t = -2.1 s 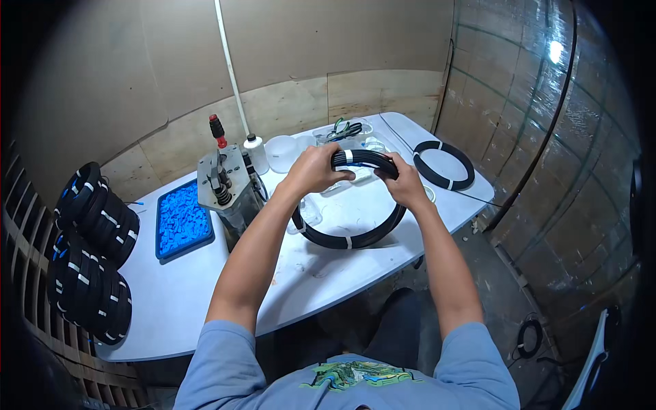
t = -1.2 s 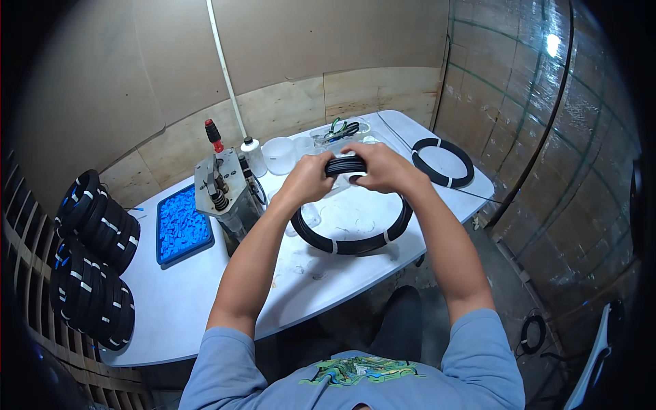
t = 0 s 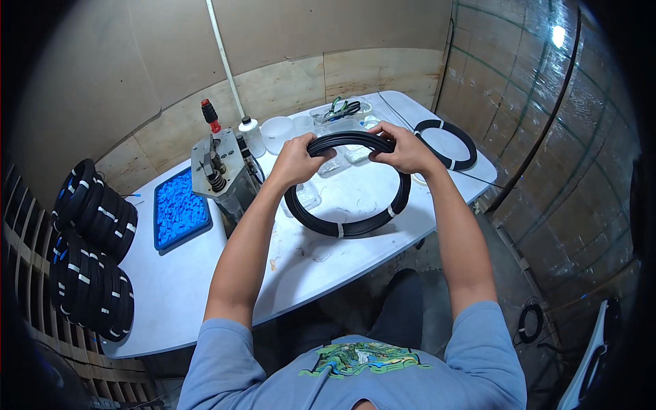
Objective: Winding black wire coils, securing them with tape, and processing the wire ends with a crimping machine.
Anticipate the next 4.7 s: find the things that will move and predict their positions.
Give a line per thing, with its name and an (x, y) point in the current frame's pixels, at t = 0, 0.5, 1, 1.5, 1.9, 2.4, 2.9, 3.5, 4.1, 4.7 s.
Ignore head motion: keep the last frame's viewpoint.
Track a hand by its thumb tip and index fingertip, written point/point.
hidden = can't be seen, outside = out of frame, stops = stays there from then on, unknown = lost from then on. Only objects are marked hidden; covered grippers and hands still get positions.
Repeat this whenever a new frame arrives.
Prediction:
black wire coil with white tape bands: (346, 183) (346, 183) (350, 179) (352, 180) (357, 178) (356, 181) stops
white masking tape roll: (419, 177) hidden hidden hidden (428, 175) (396, 115) (375, 105) (367, 128) (406, 120) (387, 123)
left hand: (334, 156)/(318, 155) (325, 158)/(313, 155) (344, 151)/(335, 140) (343, 150)/(337, 145) (343, 149)/(339, 144) (366, 141)/(352, 121) (365, 134)/(359, 125) (351, 129)/(343, 131) (350, 152)/(340, 143) (354, 156)/(362, 130)
right hand: (374, 160)/(369, 139) (375, 157)/(367, 137) (371, 149)/(365, 140) (367, 155)/(364, 140) (435, 182)/(428, 173) (405, 129)/(406, 124) (381, 118)/(381, 114) (375, 132)/(375, 127) (397, 86)/(400, 88) (375, 108)/(380, 110)

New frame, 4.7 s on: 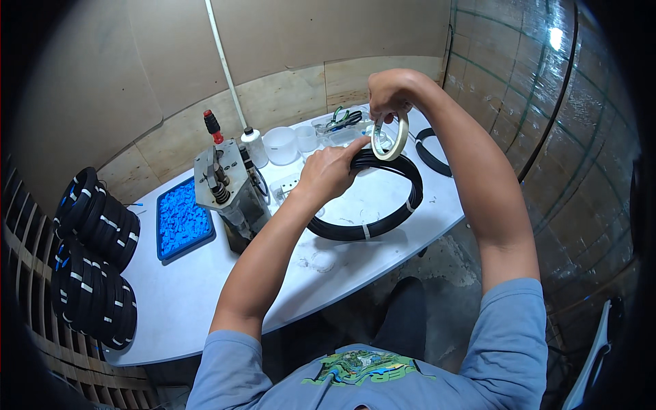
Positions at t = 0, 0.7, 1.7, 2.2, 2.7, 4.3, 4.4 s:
white masking tape roll: (390, 134) (388, 143) (387, 148) (363, 184) (366, 188) (363, 171) (364, 171)
left hand: (357, 167)/(365, 141) (351, 165)/(362, 136) (348, 168)/(364, 145) (350, 161)/(357, 142) (354, 161)/(357, 142) (354, 162)/(348, 154) (355, 162)/(348, 154)
right hand: (378, 118)/(383, 120) (384, 117)/(388, 119) (380, 121)/(382, 122) (375, 180)/(371, 171) (375, 162)/(372, 140) (359, 162)/(354, 165) (360, 161)/(354, 163)

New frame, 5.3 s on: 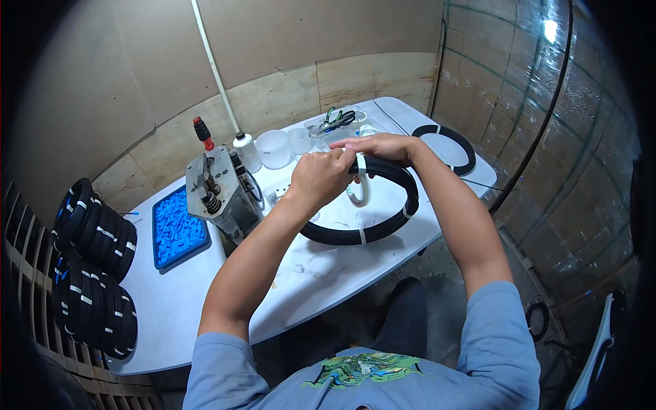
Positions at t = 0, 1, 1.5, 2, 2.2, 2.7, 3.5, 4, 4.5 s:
black wire coil with white tape bands: (358, 200) (356, 199) (353, 199) (351, 198) (352, 198) (353, 197) (340, 194) stops
white masking tape roll: (358, 189) (354, 112) (367, 198) (349, 190) (356, 198) (361, 200) (365, 169) (355, 157) (349, 163)
left hand: (347, 171)/(341, 161) (347, 168)/(339, 160) (347, 162)/(352, 150) (345, 162)/(350, 145) (345, 162)/(351, 145) (349, 161)/(350, 150) (346, 161)/(338, 145) stops
right hand: (344, 148)/(335, 153) (355, 117)/(356, 89) (369, 207)/(367, 205) (356, 165)/(353, 170) (358, 166)/(351, 172) (359, 166)/(355, 174) (371, 181)/(378, 160) (363, 164)/(368, 151) (354, 173)/(356, 143)

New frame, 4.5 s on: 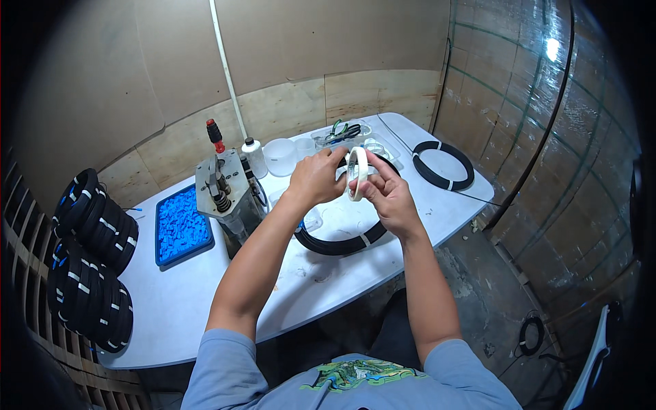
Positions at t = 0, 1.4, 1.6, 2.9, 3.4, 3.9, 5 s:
black wire coil with white tape bands: (347, 203) (362, 205) (360, 204) (361, 204) (364, 204) (353, 195) (344, 195)
white masking tape roll: (356, 173) hidden hidden hidden (428, 214) stops
left hand: (347, 175)/(343, 156) (354, 173)/(352, 164) (354, 176)/(354, 163) (321, 195)/(316, 182) (321, 203)/(319, 190) (310, 193)/(303, 179) (290, 184)/(288, 178)
right hand: (362, 181)/(364, 154) (363, 182)/(363, 157) (360, 181)/(359, 161) (368, 177)/(368, 157) (382, 174)/(385, 159) (404, 179)/(398, 177) (394, 193)/(395, 188)

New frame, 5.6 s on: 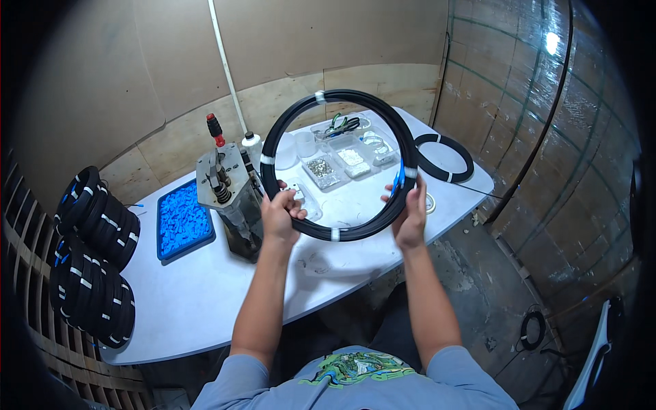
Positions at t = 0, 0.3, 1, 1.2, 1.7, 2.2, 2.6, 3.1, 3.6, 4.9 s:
black wire coil with white tape bands: (339, 165) (341, 192) (349, 164) (338, 169) (341, 192) (351, 185) (349, 175) (341, 184) (347, 180) (348, 194)
left hand: (293, 191)/(284, 185) (289, 186)/(286, 177) (311, 207)/(302, 195) (299, 198)/(288, 187) (290, 187)/(286, 174) (272, 173)/(275, 168) (303, 196)/(294, 187) (280, 182)/(272, 160) (279, 177)/(289, 196) (275, 169)/(286, 171)
right hand: (413, 185)/(409, 170) (391, 180)/(393, 163) (390, 198)/(402, 182) (406, 196)/(396, 185) (404, 182)/(400, 164) (400, 195)/(404, 179) (397, 198)/(400, 185) (416, 182)/(421, 159) (406, 186)/(403, 187) (427, 167)/(405, 165)

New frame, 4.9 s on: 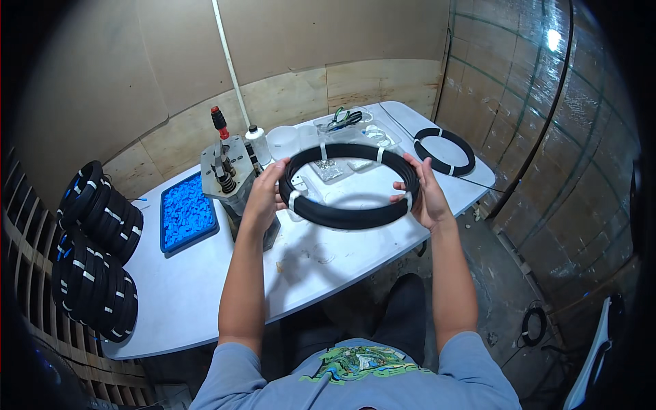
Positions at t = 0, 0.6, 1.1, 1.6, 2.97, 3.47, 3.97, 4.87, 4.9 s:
black wire coil with white tape bands: (350, 186) (346, 176) (346, 185) (348, 183) (345, 185) (345, 182) (340, 180) (347, 170) (346, 172)
left hand: (278, 161)/(289, 163) (287, 165)/(292, 180) (277, 163)/(289, 162) (295, 179)/(290, 190) (294, 175)/(287, 173) (297, 170)/(288, 183) (284, 168)/(279, 182) (304, 188)/(297, 182) (303, 188)/(295, 181)
right hand: (427, 158)/(405, 158) (407, 160)/(399, 171) (420, 158)/(404, 160) (404, 173)/(403, 186) (419, 164)/(403, 162) (416, 160)/(405, 159) (407, 171)/(414, 149) (410, 183)/(407, 176) (417, 178)/(408, 172)

